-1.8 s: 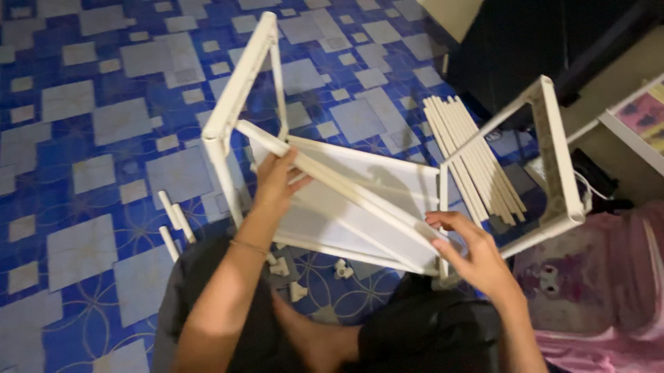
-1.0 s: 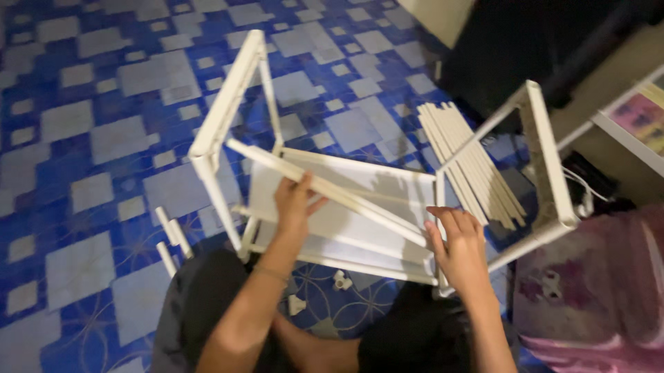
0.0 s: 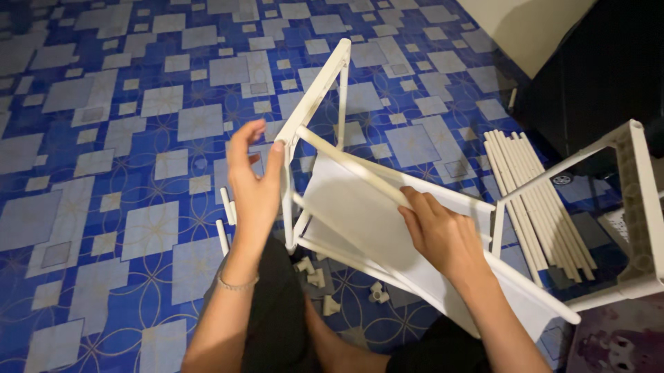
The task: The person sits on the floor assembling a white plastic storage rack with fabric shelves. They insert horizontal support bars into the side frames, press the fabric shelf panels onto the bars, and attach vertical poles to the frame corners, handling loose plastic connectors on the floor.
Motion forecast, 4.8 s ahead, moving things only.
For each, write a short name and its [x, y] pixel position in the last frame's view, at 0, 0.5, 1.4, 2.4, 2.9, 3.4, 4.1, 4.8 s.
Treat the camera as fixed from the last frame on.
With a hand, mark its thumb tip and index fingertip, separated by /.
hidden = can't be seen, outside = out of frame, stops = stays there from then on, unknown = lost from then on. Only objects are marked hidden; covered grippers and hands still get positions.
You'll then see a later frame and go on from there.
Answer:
white plastic rack frame: [405, 233] [403, 227] [403, 222] [430, 212] [438, 211] [434, 204] [430, 201] [423, 205]
white fabric shelf panel with two bars: [415, 243] [429, 245] [439, 233] [418, 214] [412, 211] [405, 200] stops
left hand: [277, 145]/[262, 124] [282, 140]/[283, 125] [286, 139]/[287, 121] [608, 302]/[613, 265] [620, 290]/[612, 274] [616, 264]/[607, 251] [620, 264]/[608, 253] [625, 277]/[618, 248]
right hand: [405, 208]/[408, 190] [401, 209]/[405, 189] [400, 195]/[405, 174] outside [655, 262]/[648, 240] [659, 265]/[643, 239] [663, 273]/[636, 242] [658, 275]/[626, 247]

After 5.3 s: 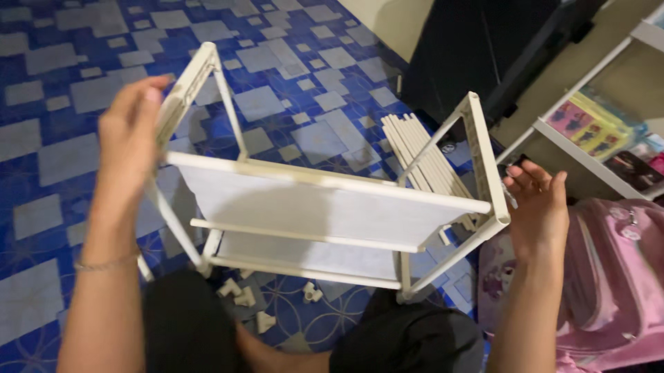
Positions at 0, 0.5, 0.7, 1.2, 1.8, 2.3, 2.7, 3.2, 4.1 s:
white plastic rack frame: [316, 212] [304, 219] [309, 220] [317, 213] [322, 208] [311, 202] [301, 174] [282, 158] [296, 154]
white fabric shelf panel with two bars: [320, 209] [319, 211] [324, 211] [323, 211] [324, 207] [313, 195] [300, 148] [256, 134] [257, 125]
left hand: [158, 89]/[165, 76] [100, 91]/[169, 105] [115, 92]/[167, 95] [171, 114]/[186, 100] [113, 148]/[122, 139] [163, 156]/[147, 151] [253, 166]/[220, 151] [335, 224]/[324, 178] [313, 204]/[313, 164]
right hand: [569, 172]/[527, 165] [534, 146]/[490, 139] [530, 147]/[493, 138] [550, 156]/[509, 147] [539, 175]/[505, 164] [481, 172]/[471, 175] [452, 141]/[447, 148] [382, 159]/[382, 154] [442, 134]/[439, 122]

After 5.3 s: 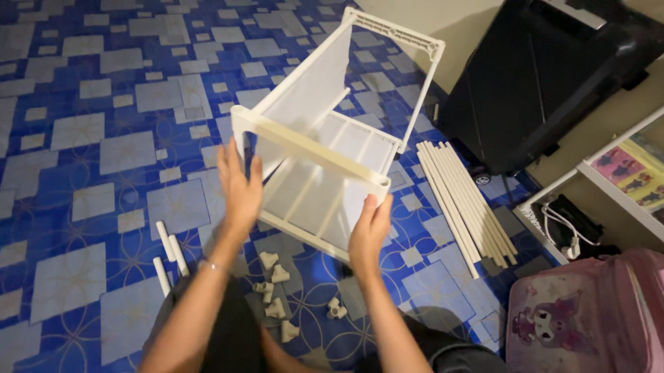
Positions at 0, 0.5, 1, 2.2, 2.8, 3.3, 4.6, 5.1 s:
white plastic rack frame: [327, 150] [309, 149] [316, 150] [354, 187] [361, 198] stops
white fabric shelf panel with two bars: [301, 95] [278, 98] [288, 90] [372, 118] [375, 126] [375, 126] [374, 140] [384, 134]
left hand: [258, 159]/[233, 139] [330, 174]/[282, 154] [287, 158]/[267, 134] [232, 133]/[259, 130] [307, 183]/[310, 168] [289, 146]/[272, 129] [283, 168]/[280, 165] [276, 161]/[281, 159]
right hand: [373, 196]/[370, 192] [299, 212]/[318, 195] [367, 203]/[388, 184] [492, 227]/[495, 232] [445, 238]/[469, 226] [448, 193]/[467, 194] [454, 199]/[449, 196] [481, 205]/[471, 200]

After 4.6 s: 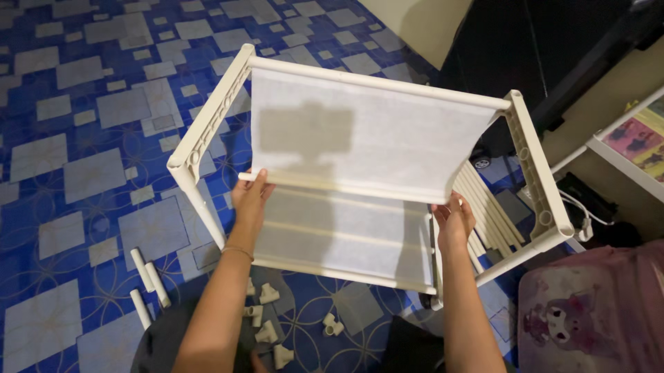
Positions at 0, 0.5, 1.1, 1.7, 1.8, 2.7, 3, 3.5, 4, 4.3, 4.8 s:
left hand: [262, 173]/[259, 169] [248, 171]/[255, 167] [252, 158]/[259, 149] [232, 155]/[241, 144] [231, 156]/[241, 144] [203, 159]/[190, 136] [201, 160]/[196, 135] [205, 157]/[193, 138] [208, 154]/[199, 139] [231, 171]/[193, 143] [222, 165]/[209, 151]
right hand: [454, 195]/[448, 192] [485, 205]/[474, 199] [480, 202]/[467, 196] [478, 207]/[468, 202] [482, 208]/[471, 202] [501, 204]/[494, 208] [508, 208]/[498, 206] [516, 206]/[507, 207] [527, 200]/[512, 204] [523, 212]/[513, 211] [518, 224]/[506, 221]

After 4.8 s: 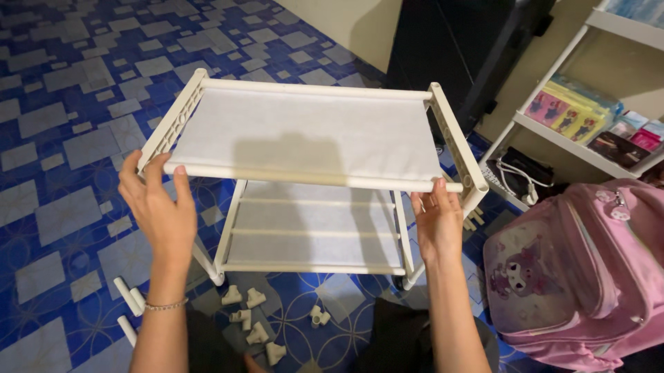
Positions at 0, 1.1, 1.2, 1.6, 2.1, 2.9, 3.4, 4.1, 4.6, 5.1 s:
white plastic rack frame: [313, 197] [313, 197] [313, 197] [313, 197] [313, 197] [313, 197] [313, 197] [313, 197] [309, 199] [332, 199]
white fabric shelf panel with two bars: [311, 135] [286, 133] [286, 133] [286, 133] [286, 133] [286, 133] [286, 133] [286, 133] [291, 142] [319, 143]
long white plastic rod: hidden [434, 210] [434, 210] [420, 200] [407, 184] [449, 225] [506, 218] [568, 234] [504, 170] [551, 175]
left hand: [181, 169]/[168, 158] [329, 225]/[324, 203] [354, 233]/[354, 211] [396, 236]/[395, 217] [403, 233]/[402, 215] [467, 279]/[456, 259] [490, 268]/[495, 278] [360, 213]/[364, 206] unknown
right hand: [443, 181]/[436, 182] [425, 243]/[414, 245] [429, 249]/[419, 251] [447, 236]/[448, 233] [435, 235]/[440, 222] [467, 295]/[460, 294] [488, 317]/[490, 287] [542, 263]/[534, 257] [484, 190]/[481, 199] [526, 184]/[517, 194]

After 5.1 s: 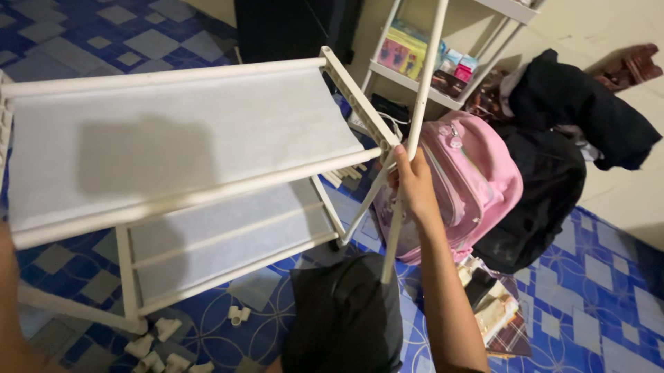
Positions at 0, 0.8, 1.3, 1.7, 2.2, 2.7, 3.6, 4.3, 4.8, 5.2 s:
white plastic rack frame: [218, 202] [209, 210] [200, 211] [200, 211] [211, 209] [210, 206] [212, 206] [207, 205] stops
white fabric shelf panel with two bars: [182, 140] [193, 153] [188, 161] [188, 161] [201, 162] stops
long white plastic rod: [415, 135] [346, 159] [247, 140] [192, 146] [164, 145] [171, 147] [287, 240] [254, 201] [275, 201] [290, 184]
right hand: [398, 147]/[393, 157] [334, 165]/[341, 148] [266, 151]/[267, 135] [340, 134]/[347, 112] [359, 120]/[366, 102] [360, 121]/[353, 105] [379, 114]/[377, 99] [359, 108]/[358, 92] [352, 114]/[353, 110] [359, 104]/[359, 104]

